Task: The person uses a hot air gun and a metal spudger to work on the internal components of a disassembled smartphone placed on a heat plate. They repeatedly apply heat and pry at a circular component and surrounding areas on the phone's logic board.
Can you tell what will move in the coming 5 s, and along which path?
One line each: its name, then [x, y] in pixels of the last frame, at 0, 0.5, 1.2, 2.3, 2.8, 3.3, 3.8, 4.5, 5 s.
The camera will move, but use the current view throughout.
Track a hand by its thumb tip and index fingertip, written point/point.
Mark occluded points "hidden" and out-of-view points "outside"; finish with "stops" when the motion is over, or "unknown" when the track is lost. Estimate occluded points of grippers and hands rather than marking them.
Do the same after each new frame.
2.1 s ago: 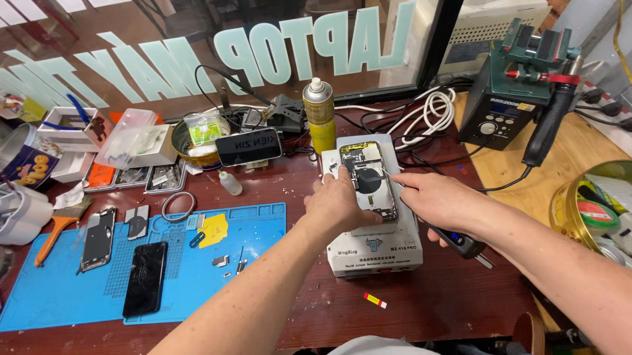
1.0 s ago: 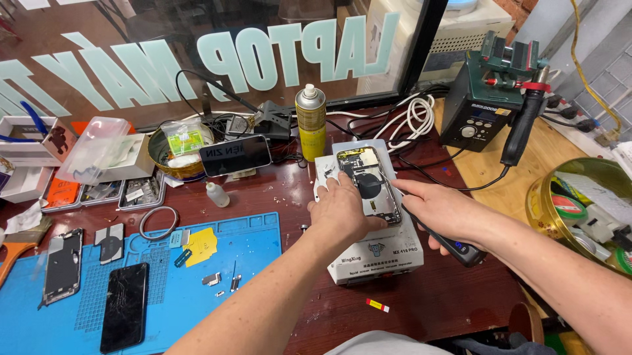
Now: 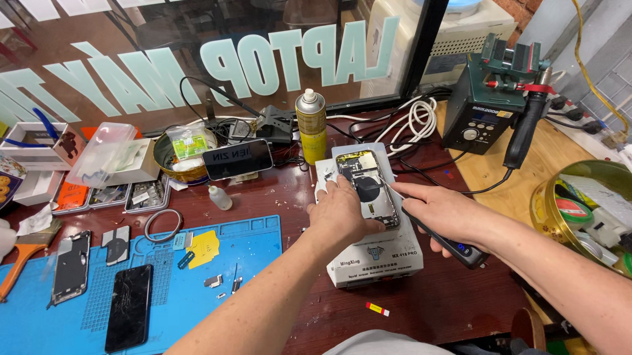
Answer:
black electric glue remover with thin metal tip: [441, 237] [437, 238] [430, 242] [421, 239] stops

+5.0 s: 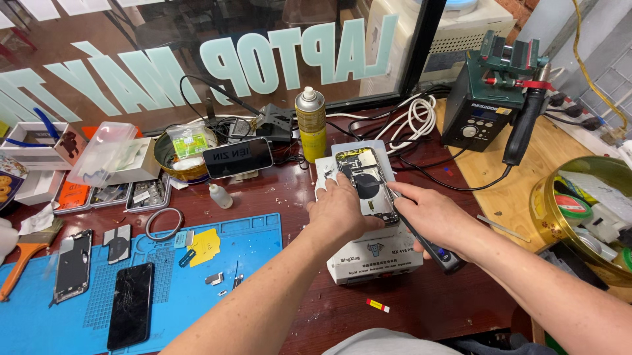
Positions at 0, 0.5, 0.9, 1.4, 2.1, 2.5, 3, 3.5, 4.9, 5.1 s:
black electric glue remover with thin metal tip: [422, 235] [423, 237] [423, 236] [421, 237] [421, 237] [421, 236] [420, 235] [419, 235] [420, 235] [414, 215]
right hand: [395, 202]/[386, 186] [396, 203]/[385, 188] [396, 205]/[385, 188] [395, 206]/[385, 189] [396, 205]/[385, 189] [393, 205]/[382, 189] [393, 204]/[382, 188] [392, 204]/[381, 189] [389, 202]/[378, 186] [386, 180]/[376, 163]

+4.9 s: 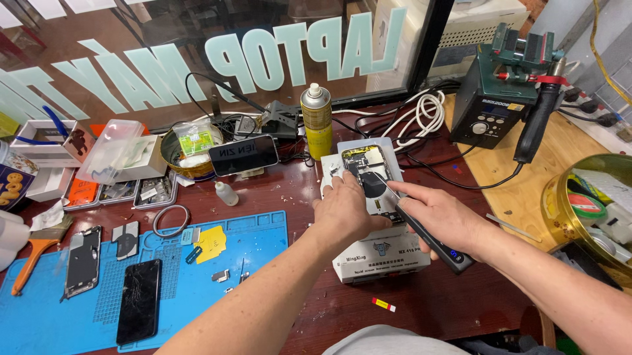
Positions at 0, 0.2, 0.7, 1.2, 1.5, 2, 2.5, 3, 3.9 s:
black electric glue remover with thin metal tip: [427, 234] [420, 214] [445, 227] [426, 246] [366, 237] [348, 230] [411, 194] [429, 230] [419, 237]
left hand: [389, 230]/[344, 175] [388, 231]/[341, 174] [377, 206]/[338, 162] [306, 228]/[314, 220] [287, 214]/[297, 212] [266, 195]/[269, 197] [278, 198]/[279, 201] [335, 193]/[313, 174] [390, 237]/[343, 181]
right hand: [395, 201]/[384, 184] [392, 179]/[381, 161] [410, 189]/[386, 174] [376, 249]/[353, 219] [343, 254]/[329, 221] [332, 244]/[319, 202] [380, 196]/[382, 160] [394, 194]/[392, 177] [391, 210]/[383, 190]

